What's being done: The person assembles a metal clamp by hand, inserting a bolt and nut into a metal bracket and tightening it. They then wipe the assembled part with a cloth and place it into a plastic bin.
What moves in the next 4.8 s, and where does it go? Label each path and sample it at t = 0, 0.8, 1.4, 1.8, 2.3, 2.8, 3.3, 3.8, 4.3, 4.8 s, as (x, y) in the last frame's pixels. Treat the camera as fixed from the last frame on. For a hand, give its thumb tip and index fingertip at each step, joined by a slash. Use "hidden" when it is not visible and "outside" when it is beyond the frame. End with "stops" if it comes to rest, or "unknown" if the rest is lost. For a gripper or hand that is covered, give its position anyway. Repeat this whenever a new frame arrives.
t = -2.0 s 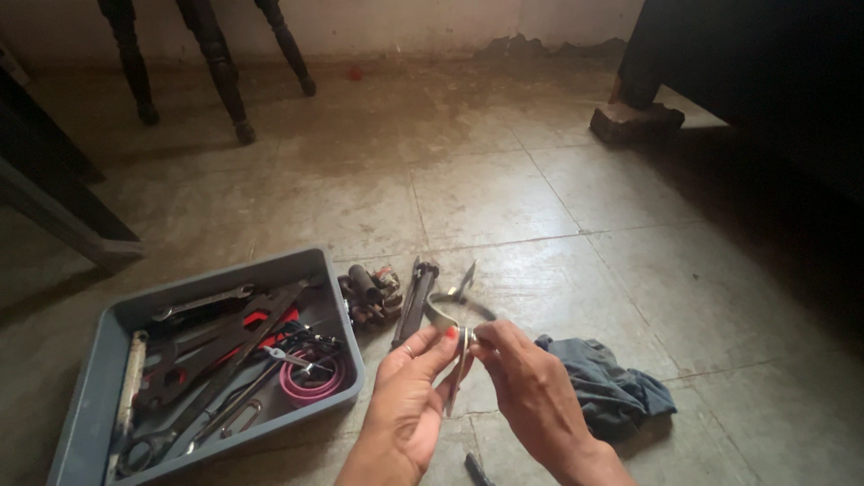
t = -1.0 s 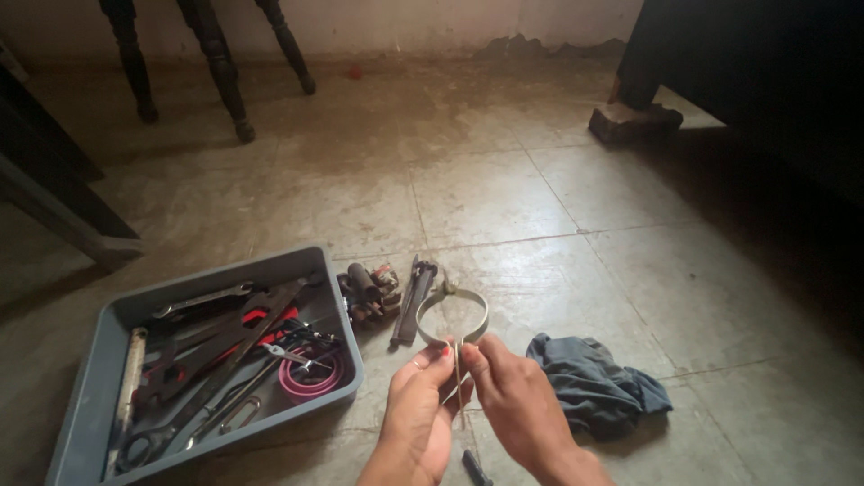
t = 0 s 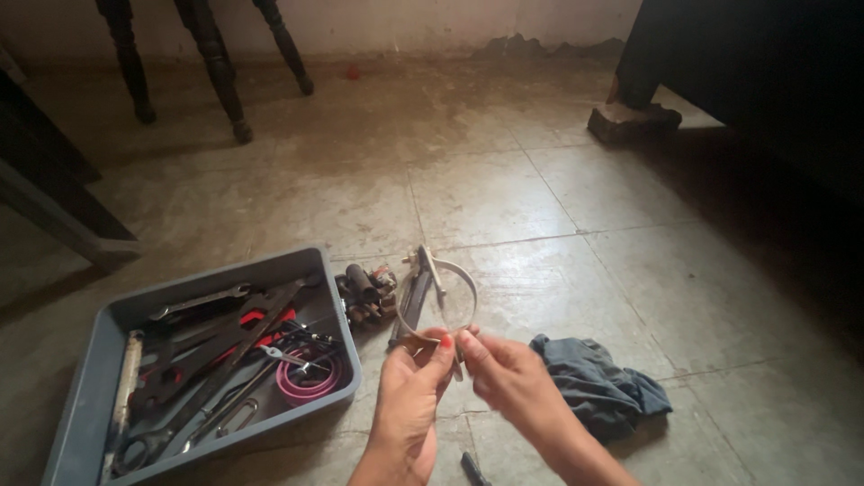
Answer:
metal ring clamp with brackets: (437, 304) (434, 303) (437, 288) (428, 279) (430, 293) (420, 299) (431, 321) (387, 320) (399, 406) (406, 437)
blue-grey cloth: (601, 387) (601, 387) (601, 387) (601, 387) (601, 387) (601, 387) (542, 372) (359, 321) (326, 331) (389, 404)
left hand: (446, 341)/(445, 336) (440, 335)/(445, 331) (449, 330)/(447, 319) (442, 318)/(441, 311) (449, 331)/(442, 324) (438, 334)/(433, 324) (429, 344)/(441, 337) (378, 332)/(399, 335) (373, 424)/(372, 445) (366, 439)/(360, 457)
right hand: (468, 339)/(470, 355) (466, 348)/(459, 345) (468, 332)/(462, 338) (469, 327)/(467, 318) (464, 325)/(469, 330) (498, 334)/(502, 332) (562, 361)/(553, 342) (416, 301)/(411, 274) (410, 409)/(383, 374) (433, 425)/(433, 405)

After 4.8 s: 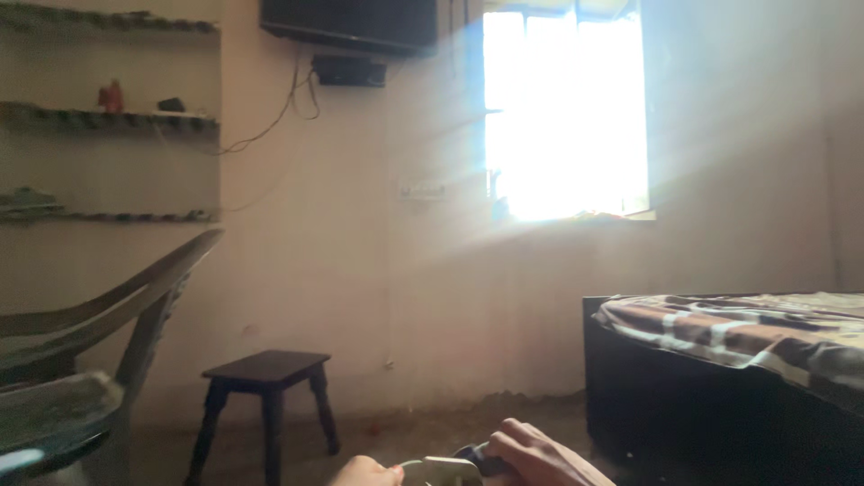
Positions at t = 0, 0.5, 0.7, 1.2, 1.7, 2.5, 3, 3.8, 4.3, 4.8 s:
metal ring clamp with brackets: (440, 471) (422, 455) (433, 453) (384, 444) (366, 323) (287, 340) (305, 379) (312, 425) (288, 405) (280, 377)
blue-grey cloth: (486, 463) (460, 454) (476, 425) (488, 418) (387, 398) (444, 358) hidden hidden (515, 307) (515, 307)
left hand: (400, 471)/outside (426, 444)/(412, 471) (404, 436)/(403, 457) (362, 402)/(360, 412) (397, 301)/(376, 300) (292, 298)/(266, 289) (286, 344)/(269, 345) (290, 400)/(298, 416) (260, 407)/(259, 417) (257, 342)/(264, 350)
right hand: (485, 469)/(485, 447) (457, 471)/(449, 438) (484, 415)/(482, 399) (507, 384)/(509, 378) (397, 347)/(365, 300) (495, 315)/(462, 305) (382, 346)/(369, 374) (346, 414)/(348, 413) (397, 345)/(393, 335) (392, 346)/(385, 330)

